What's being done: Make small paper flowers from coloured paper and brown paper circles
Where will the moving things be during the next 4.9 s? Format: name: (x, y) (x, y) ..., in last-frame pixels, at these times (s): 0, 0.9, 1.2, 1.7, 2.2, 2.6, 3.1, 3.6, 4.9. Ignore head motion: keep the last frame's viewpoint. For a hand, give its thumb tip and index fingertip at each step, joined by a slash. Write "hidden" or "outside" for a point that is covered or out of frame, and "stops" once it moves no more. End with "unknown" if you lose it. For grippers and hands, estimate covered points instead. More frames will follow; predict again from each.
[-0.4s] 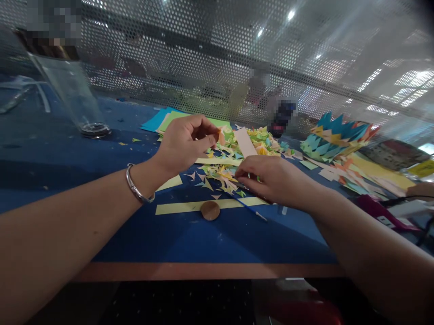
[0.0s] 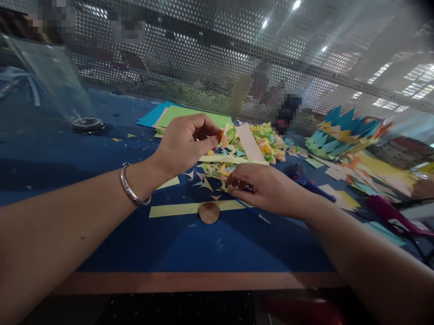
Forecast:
small orange paper flower: (223, 140) (227, 144) (228, 145) (228, 144) (228, 146) (227, 146) (230, 155) (236, 158) (239, 156)
left hand: (223, 141)/(220, 138) (226, 144)/(225, 143) (226, 145)/(225, 143) (225, 146)/(225, 144) (224, 148)/(225, 145) (224, 148)/(225, 144) (231, 159)/(231, 155) (235, 160)/(234, 159) (233, 160)/(232, 161)
right hand: (233, 191)/(230, 188) (239, 186)/(226, 186) (235, 188)/(227, 191) (240, 187)/(235, 190) (238, 189)/(227, 191) (240, 188)/(234, 190) (249, 163)/(250, 161) (250, 160)/(251, 159) (250, 159)/(251, 159)

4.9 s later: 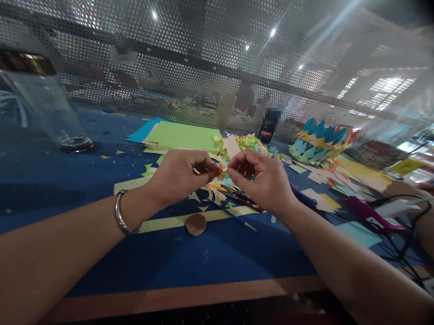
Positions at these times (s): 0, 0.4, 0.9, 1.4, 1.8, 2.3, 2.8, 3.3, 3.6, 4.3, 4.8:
small orange paper flower: (221, 170) (221, 171) (220, 167) (221, 167) (220, 169) (220, 172) (217, 164) (219, 160) (245, 129) hidden hidden
tiny pale green paper piece: (225, 170) (224, 170) (224, 165) (224, 168) (223, 168) (223, 171) (221, 162) (223, 162) (249, 132) hidden hidden
wide pale pink paper strip: (232, 147) (232, 147) (232, 147) (232, 147) (232, 147) (232, 147) (232, 147) (232, 147) (232, 147) (229, 153) (212, 159)
left hand: (216, 174)/(216, 175) (214, 175)/(217, 175) (216, 171)/(217, 170) (213, 171)/(216, 172) (213, 172)/(217, 173) (219, 174)/(217, 172) (215, 165)/(213, 163) (218, 166)/(215, 167) (203, 145)/(200, 153) (188, 140)/(187, 145) (215, 158)/(218, 166)
right hand: (230, 172)/(232, 172) (228, 172)/(231, 173) (226, 172)/(229, 165) (226, 172)/(228, 168) (225, 173)/(227, 168) (225, 177)/(225, 170) (228, 172)/(230, 164) (225, 171)/(226, 175) (251, 136)/(250, 138) (242, 157)/(244, 156) (225, 153)/(227, 150)

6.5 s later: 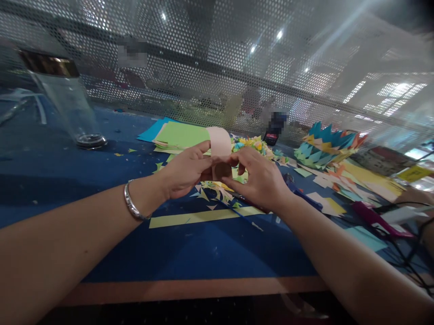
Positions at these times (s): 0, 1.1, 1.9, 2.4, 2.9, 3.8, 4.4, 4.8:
wide pale pink paper strip: (220, 144) (223, 120) (208, 144) (218, 144) (218, 137) (209, 140) (212, 138) (217, 136)
brown paper circle: (221, 169) (225, 167) (213, 155) (224, 157) (224, 154) stops
dark red-handled scissors: (251, 202) (251, 202) (247, 191) (232, 183) (243, 172) (236, 162) (239, 158) (241, 157)
left hand: (229, 156)/(234, 149) (236, 167)/(228, 128) (220, 152)/(220, 148) (229, 155)/(230, 149) (231, 151)/(231, 143) (224, 151)/(225, 145) (226, 151)/(226, 144) (228, 150)/(230, 145)
right hand: (224, 177)/(230, 168) (229, 166)/(236, 167) (245, 196)/(249, 195) (234, 170)/(240, 177) (238, 150)/(240, 164) (237, 148)/(235, 166) (240, 150)/(238, 167) (242, 149)/(240, 167)

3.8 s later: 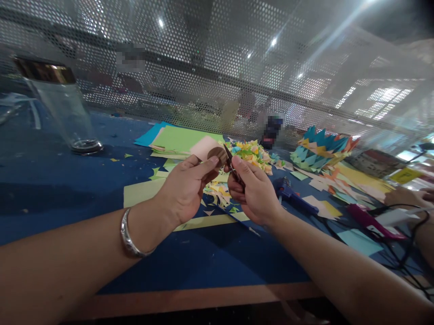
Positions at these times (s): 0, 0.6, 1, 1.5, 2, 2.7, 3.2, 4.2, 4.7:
wide pale pink paper strip: (205, 148) (208, 146) (212, 145) (214, 145) (217, 145) (220, 150) (221, 151) (223, 155) (217, 147)
brown paper circle: (217, 158) (219, 157) (220, 159) (219, 161) (217, 164) (216, 167) (216, 169) (220, 168) (213, 159)
dark red-handled scissors: (233, 169) (236, 165) (237, 164) (236, 165) (236, 166) (233, 170) (233, 171) (239, 161) (234, 161)
left hand: (221, 158)/(222, 151) (223, 157)/(223, 150) (225, 157)/(227, 151) (224, 156)/(225, 153) (222, 162)/(228, 157) (223, 166)/(227, 157) (221, 170)/(222, 156) (228, 168)/(224, 156) (220, 154)/(214, 158)
right hand: (234, 155)/(232, 172) (237, 156)/(235, 173) (238, 156)/(237, 173) (236, 160)/(239, 176) (235, 163)/(239, 177) (233, 166)/(238, 181) (232, 169)/(237, 182) (226, 171)/(230, 173) (235, 161)/(232, 177)

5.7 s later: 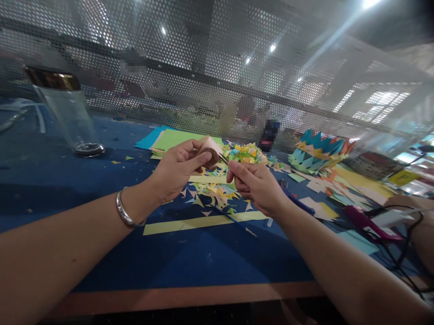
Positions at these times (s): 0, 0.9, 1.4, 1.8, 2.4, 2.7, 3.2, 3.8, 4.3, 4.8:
wide pale pink paper strip: (212, 146) (235, 151) (251, 137) (260, 139) (268, 145) (277, 162) (279, 164) (275, 169) (268, 172) hidden
brown paper circle: (210, 158) (215, 168) (215, 170) (214, 170) (212, 167) (212, 166) (212, 166) (212, 169) stops
left hand: (215, 153)/(212, 153) (222, 165)/(221, 169) (224, 164)/(222, 170) (222, 165)/(220, 169) (222, 161)/(221, 166) (221, 160)/(219, 169) (222, 162)/(218, 171) (223, 165)/(219, 170) (223, 165)/(219, 170) (223, 169)/(219, 171)

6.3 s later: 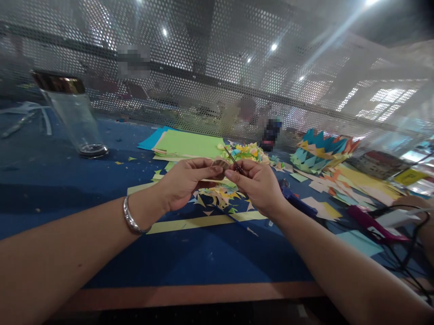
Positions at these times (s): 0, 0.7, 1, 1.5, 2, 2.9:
dark red-handled scissors: (236, 164) (228, 165) (227, 165) (227, 165) (226, 166) (225, 169)
left hand: (226, 166)/(224, 169) (221, 160)/(221, 161) (228, 170)/(227, 171) (226, 171)/(226, 172) (224, 170)/(221, 171) (219, 172)/(221, 173)
right hand: (225, 173)/(230, 175) (230, 163)/(230, 182) (230, 165)/(233, 185) (230, 165)/(234, 186) (229, 167)/(235, 187) (228, 170)/(234, 190)

